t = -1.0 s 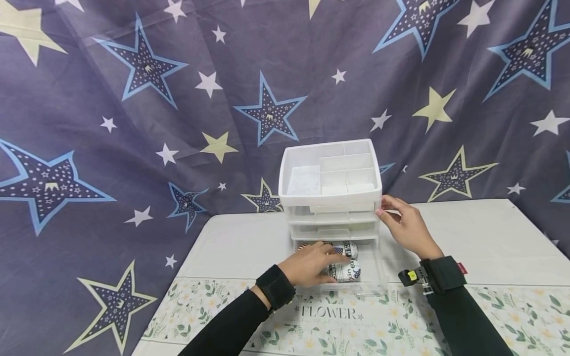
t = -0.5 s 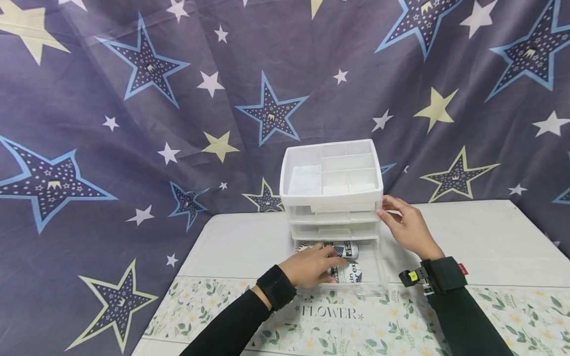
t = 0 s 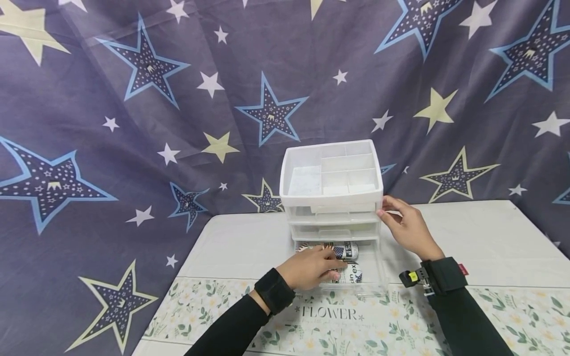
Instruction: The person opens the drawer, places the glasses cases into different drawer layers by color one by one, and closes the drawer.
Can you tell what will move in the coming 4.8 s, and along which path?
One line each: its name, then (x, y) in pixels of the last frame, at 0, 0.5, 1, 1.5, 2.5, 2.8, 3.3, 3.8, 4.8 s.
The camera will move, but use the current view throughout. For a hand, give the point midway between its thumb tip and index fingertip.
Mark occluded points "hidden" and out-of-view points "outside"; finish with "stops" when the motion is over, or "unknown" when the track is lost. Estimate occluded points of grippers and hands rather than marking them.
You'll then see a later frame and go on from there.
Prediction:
newspaper-print glasses case: (331, 273) (330, 272) (330, 272) (330, 272) (327, 268) (328, 266) (327, 261) (327, 257) (327, 253)
clear plastic drawer: (340, 268) (340, 268) (340, 268) (340, 268) (339, 267) (338, 266) (337, 261) (337, 258) (336, 256)
left hand: (333, 270) (335, 274) (335, 283) (333, 283) (331, 278) (330, 275) (328, 270) (327, 265) (327, 259)

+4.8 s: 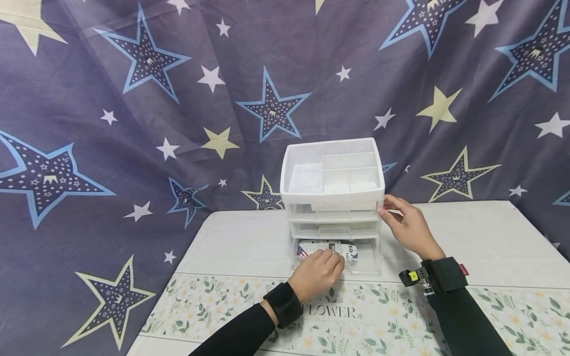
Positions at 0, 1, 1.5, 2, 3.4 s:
left hand: (328, 257) (328, 250) (329, 247) (328, 244) unknown

